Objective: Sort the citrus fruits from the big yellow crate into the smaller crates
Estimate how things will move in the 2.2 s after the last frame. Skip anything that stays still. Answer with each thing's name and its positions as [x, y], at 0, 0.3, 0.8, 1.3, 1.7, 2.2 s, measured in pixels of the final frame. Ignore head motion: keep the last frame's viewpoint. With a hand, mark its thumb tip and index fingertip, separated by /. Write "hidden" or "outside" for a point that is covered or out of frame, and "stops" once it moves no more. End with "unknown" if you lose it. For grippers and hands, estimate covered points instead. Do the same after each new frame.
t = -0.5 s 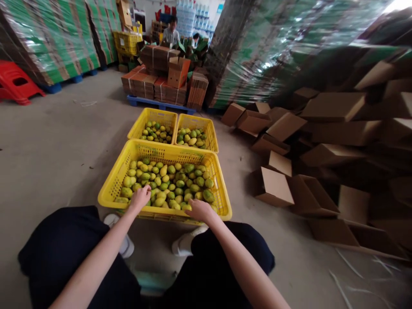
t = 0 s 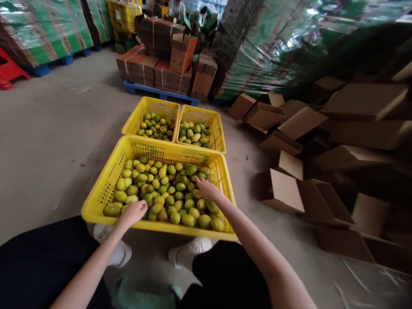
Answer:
pale yellow citrus fruit: [163, 171] [163, 171] [168, 175] [173, 178] [168, 172] [166, 162]
oval green citrus fruit: hidden hidden hidden [190, 175] [190, 172] [200, 181]
right hand: [197, 192]/[194, 180] [196, 176]/[191, 165] [190, 176]/[190, 166] [188, 180]/[188, 171] [185, 176]/[188, 173] [205, 171]/[193, 172]

